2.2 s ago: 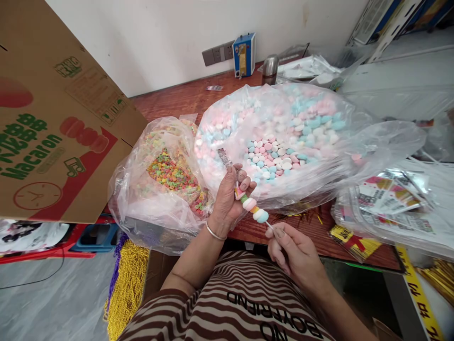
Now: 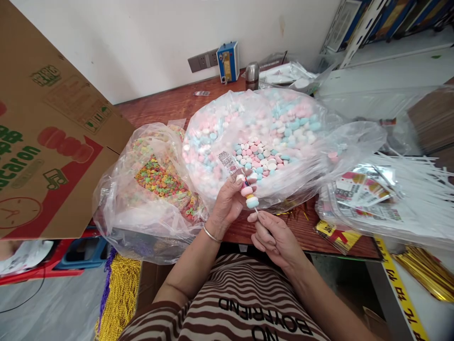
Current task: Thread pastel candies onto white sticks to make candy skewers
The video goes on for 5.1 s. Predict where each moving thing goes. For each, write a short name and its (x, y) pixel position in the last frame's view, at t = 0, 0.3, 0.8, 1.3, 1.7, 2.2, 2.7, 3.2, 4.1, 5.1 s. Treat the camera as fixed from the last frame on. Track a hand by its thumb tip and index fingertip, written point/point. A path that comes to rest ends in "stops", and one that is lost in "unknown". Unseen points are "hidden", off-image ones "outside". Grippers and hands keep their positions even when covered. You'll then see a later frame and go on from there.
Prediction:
pastel candy skewer: (249, 196) (247, 199) (244, 203) (242, 202) (248, 201) (241, 202) (246, 203) stops
clear printed candy wrapper: (232, 168) (222, 173) (220, 176) (220, 176) (228, 173) (216, 174) (223, 179) stops
left hand: (243, 179)/(243, 174) (240, 176)/(235, 173) (228, 172)/(235, 187) (236, 177)/(234, 175) (246, 181)/(250, 180) (224, 167)/(232, 168) (230, 174)/(243, 180) (230, 168)/(231, 178) (231, 176)/(237, 187) (224, 177)/(237, 186)
right hand: (259, 214)/(251, 222) (257, 215)/(257, 212) (258, 214)/(255, 225) (253, 218)/(252, 215) (256, 212)/(255, 221) (252, 221)/(246, 219) (254, 215)/(246, 221) (254, 213)/(248, 221) (253, 217)/(253, 218) (259, 216)/(257, 225)

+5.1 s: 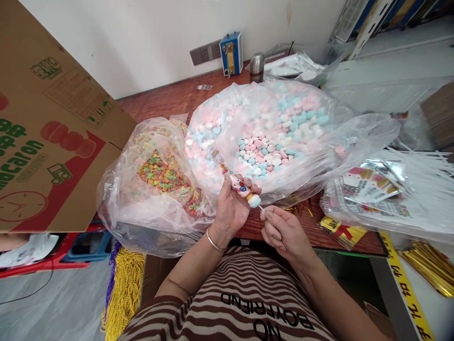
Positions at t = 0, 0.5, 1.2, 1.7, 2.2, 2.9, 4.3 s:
clear printed candy wrapper: (227, 171) (231, 177) (233, 178) (237, 173) (238, 171) (239, 173) (229, 170)
left hand: (228, 171)/(241, 181) (232, 166)/(236, 162) (238, 166)/(244, 175) (241, 173)/(252, 183) (248, 171)/(245, 172) (250, 173)/(242, 175) (228, 162)/(237, 174)
right hand: (263, 210)/(260, 219) (262, 209)/(256, 216) (257, 209)/(257, 203) (261, 207)/(258, 218) (260, 201)/(257, 196) (254, 201)/(254, 201) (253, 210)/(255, 200)

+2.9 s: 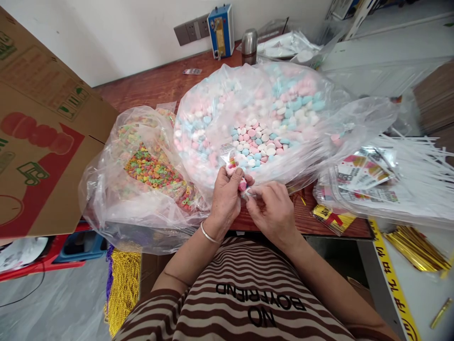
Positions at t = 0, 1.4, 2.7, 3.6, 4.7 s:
pastel candy skewer: (242, 185) (238, 185) (250, 179) (249, 180) (240, 187)
clear printed candy wrapper: (233, 167) (221, 164) (238, 159) (238, 164) (228, 168)
left hand: (244, 166)/(236, 168) (220, 155)/(230, 167) (240, 170)/(238, 168) (248, 186)/(244, 192) (230, 156)/(238, 160)
right hand: (249, 195)/(249, 195) (248, 204)/(250, 194) (263, 195)/(256, 202) (260, 199)/(256, 204) (250, 201)/(248, 209)

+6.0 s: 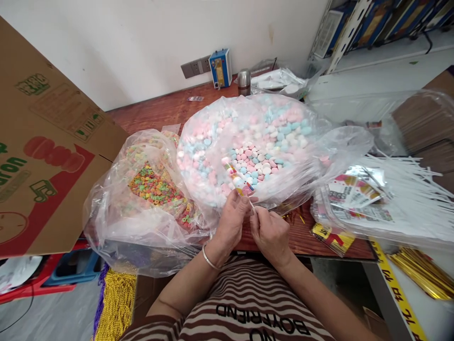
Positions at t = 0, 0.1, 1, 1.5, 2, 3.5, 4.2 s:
pastel candy skewer: (243, 188) (240, 188) (240, 189) (223, 202) (223, 203) (226, 208) (209, 212)
clear printed candy wrapper: (236, 177) (232, 177) (237, 177) (217, 191) (213, 193) (223, 195) (208, 204)
left hand: (249, 194)/(250, 189) (241, 191)/(241, 189) (248, 206)/(252, 213) (234, 214)/(243, 207) (234, 214)/(238, 206) (235, 224)/(236, 223) (220, 224)/(217, 218)
right hand: (253, 211)/(250, 216) (251, 215)/(247, 216) (247, 204)/(242, 208) (232, 215)/(233, 228) (237, 212)/(239, 212) (239, 225)/(236, 231) (270, 229)/(269, 234)

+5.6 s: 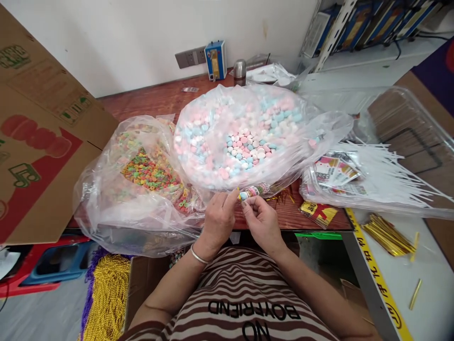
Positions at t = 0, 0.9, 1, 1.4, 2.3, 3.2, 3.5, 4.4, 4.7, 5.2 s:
pastel candy skewer: (248, 193) (251, 185) (249, 185) (248, 180) hidden outside hidden hidden hidden hidden
clear printed candy wrapper: (254, 191) (257, 178) (256, 179) (253, 169) hidden outside hidden hidden hidden hidden
left hand: (235, 201)/(239, 195) (242, 198)/(245, 194) (240, 197)/(245, 194) (240, 194)/(246, 192) (263, 231)/(247, 165) (149, 296)/(144, 260) (183, 274)/(183, 273) (263, 239)/(272, 224) (264, 233)/(273, 219) (272, 194)/(276, 180)
right hand: (244, 203)/(244, 209) (248, 197)/(249, 204) (247, 198)/(248, 205) (245, 192)/(246, 197) (246, 210)/(243, 216) (153, 279)/(141, 278) (188, 281)/(179, 285) (343, 154)/(339, 149) (353, 168)/(356, 167) (333, 177)/(321, 172)

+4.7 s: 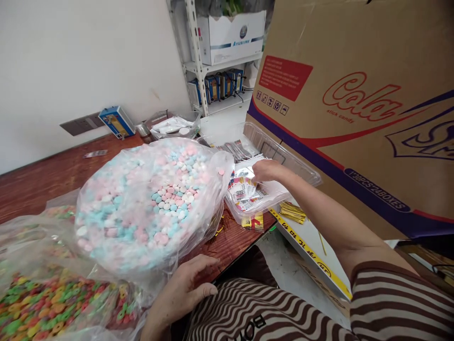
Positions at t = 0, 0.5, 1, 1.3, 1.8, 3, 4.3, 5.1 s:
white stick: hidden (217, 214) (192, 254) (196, 234) (202, 220) (203, 218) (188, 226) (179, 245)
pale blue and white candy: hidden hidden hidden hidden hidden hidden (176, 217) (171, 240)
left hand: (219, 289)/(222, 264) (202, 252)/(201, 233) (191, 259)/(189, 245) (172, 243)/(168, 221) (180, 239)/(178, 243) (186, 213)/(191, 211) (179, 220)/(177, 210) (172, 246)/(173, 233)
right hand: (254, 180)/(255, 177) (233, 212)/(226, 211) (200, 258)/(192, 257) (194, 239)/(192, 239) (203, 221)/(205, 225) (204, 219)/(201, 222) (195, 235)/(186, 225) (179, 250)/(175, 246)

